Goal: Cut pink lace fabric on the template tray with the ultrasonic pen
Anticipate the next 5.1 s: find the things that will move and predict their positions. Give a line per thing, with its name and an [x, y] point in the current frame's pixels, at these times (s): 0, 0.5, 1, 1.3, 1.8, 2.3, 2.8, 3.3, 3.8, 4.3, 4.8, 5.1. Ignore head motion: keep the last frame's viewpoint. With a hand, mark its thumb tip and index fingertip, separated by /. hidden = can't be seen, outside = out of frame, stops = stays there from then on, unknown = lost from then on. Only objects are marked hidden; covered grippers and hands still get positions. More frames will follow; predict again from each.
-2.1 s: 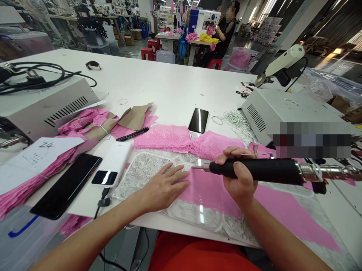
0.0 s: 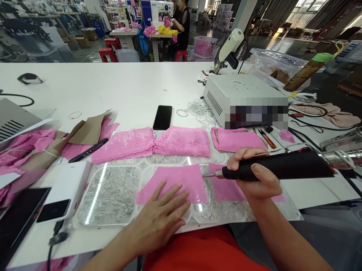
black ultrasonic pen: [288, 166] [285, 164] [299, 171] [300, 173] [296, 175] [280, 167] [245, 157] [242, 157] [222, 155] [216, 156] [192, 161] [189, 162]
left hand: [179, 216]/[190, 204] [183, 219]/[194, 206] [183, 219]/[194, 206] [183, 219]/[193, 207] [183, 220]/[194, 207] [162, 204]/[172, 193] [152, 204]/[160, 193] [152, 205]/[160, 193] [146, 211]/[154, 199] [141, 216]/[150, 202] [134, 221]/[144, 206] [134, 223]/[144, 207]
right hand: [253, 165]/[246, 158] [248, 163]/[242, 158] [261, 171]/[252, 163] [260, 174]/[253, 165] [256, 175]/[250, 167] [240, 162]/[237, 157] [215, 154]/[215, 151] [213, 154]/[213, 151] [196, 154]/[195, 150] [190, 156]/[189, 152] [169, 162]/[170, 157] [167, 163]/[168, 160]

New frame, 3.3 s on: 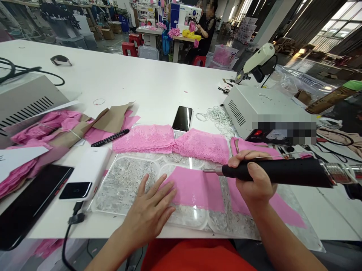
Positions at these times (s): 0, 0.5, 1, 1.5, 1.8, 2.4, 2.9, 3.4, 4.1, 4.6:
black ultrasonic pen: [286, 172] [265, 165] [260, 165] [233, 166] [231, 167] [223, 175] [212, 182] [211, 183] outside [354, 178]
left hand: [170, 203]/[179, 192] [163, 207]/[173, 197] [158, 212]/[169, 198] [151, 215]/[163, 202] [151, 217]/[162, 203] [149, 220]/[159, 207] [151, 223]/[159, 210] [151, 224]/[160, 210] [165, 212]/[179, 206] [237, 204]/[242, 197]
right hand: [248, 163]/[248, 160] [231, 160]/[230, 156] [225, 160]/[224, 157] [204, 162]/[204, 158] [201, 164]/[202, 161] [192, 172]/[193, 170] [183, 181]/[182, 175] [183, 181]/[181, 175] [312, 166]/[300, 156] [311, 166]/[303, 162]

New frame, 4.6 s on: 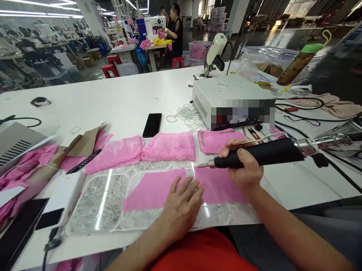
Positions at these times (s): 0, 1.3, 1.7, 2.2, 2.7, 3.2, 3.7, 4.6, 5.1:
black ultrasonic pen: [269, 153] [258, 157] [263, 158] [261, 163] [288, 160] [281, 156] [323, 158] [356, 162] [343, 159]
left hand: [199, 198]/[204, 190] [204, 217]/[206, 205] [204, 219]/[206, 207] [205, 219]/[206, 207] [201, 195]/[203, 181] [200, 194]/[202, 181] [195, 192]/[203, 180] stops
right hand: [238, 150]/[235, 147] [233, 160]/[230, 156] [238, 162]/[233, 158] [235, 169]/[231, 165] [254, 156]/[252, 152] [247, 155]/[246, 153] [284, 156]/[281, 151] [307, 159]/[304, 154] [295, 155]/[295, 153]

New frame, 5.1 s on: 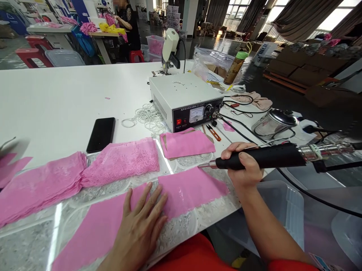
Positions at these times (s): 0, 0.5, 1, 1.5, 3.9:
black ultrasonic pen: [270, 157] [290, 165] [307, 169] [313, 174] hidden
pink lined lace panel: [99, 226] [99, 226] [99, 226] [99, 226] [120, 234]
pink lined lace panel: [191, 189] [191, 189] [191, 189] [191, 189] [117, 231]
left hand: [160, 213]/[168, 194] [163, 213]/[170, 196] [160, 215]/[168, 195] [160, 213]/[169, 195] [72, 251]/[74, 254]
right hand: [239, 154]/[239, 153] [256, 162]/[254, 158] [265, 164]/[263, 160] [267, 167]/[266, 164] [181, 244]/[177, 236]

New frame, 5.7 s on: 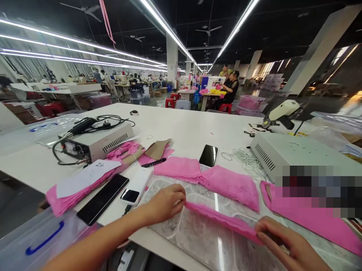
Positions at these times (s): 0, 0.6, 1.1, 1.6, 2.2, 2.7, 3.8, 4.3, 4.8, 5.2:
pink lined lace panel: [221, 220] [177, 168] hidden hidden hidden hidden hidden hidden hidden hidden
pink lined lace panel: [221, 217] [176, 165] stops
sheer pink lace piece: [231, 184] [231, 184] [226, 180] [229, 181] [211, 202] [217, 202] [218, 215] [216, 218] [212, 216] [212, 216]
left hand: [182, 204]/[184, 209] [160, 165]/[157, 168] [208, 189]/[209, 188] [211, 174]/[213, 179] [187, 198]/[190, 202] [185, 195]/[188, 201] [186, 202]/[186, 208] [183, 213]/[184, 220] [200, 193]/[203, 191] [207, 187]/[210, 182]
right hand: [253, 233]/[257, 246] [196, 168]/[195, 170] [240, 196]/[236, 188] [241, 190]/[236, 188] [226, 221]/[223, 216] [246, 205]/[245, 209] [249, 225]/[248, 233] [248, 253]/[246, 248] [225, 195]/[222, 192] [219, 184]/[219, 188]

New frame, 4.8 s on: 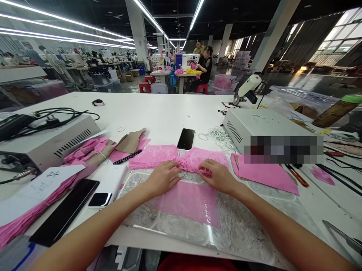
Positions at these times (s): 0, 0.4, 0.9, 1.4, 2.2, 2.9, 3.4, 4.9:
sheer pink lace piece: [203, 159] [204, 158] [205, 159] [207, 160] [266, 205] [277, 215] [275, 216] [280, 218]
left hand: [179, 178]/[182, 175] [186, 170]/[189, 164] [188, 159]/[191, 160] [200, 158]/[197, 157] [247, 212]/[248, 216] [251, 208]/[247, 211] [254, 220]/[252, 207] [255, 210]/[252, 216]
right hand: [202, 173]/[199, 172] [197, 164]/[197, 169] [199, 161]/[205, 169] [201, 149]/[201, 154] [306, 225]/[303, 229] [318, 243]/[312, 240] [319, 246]/[315, 243] [326, 248]/[316, 243]

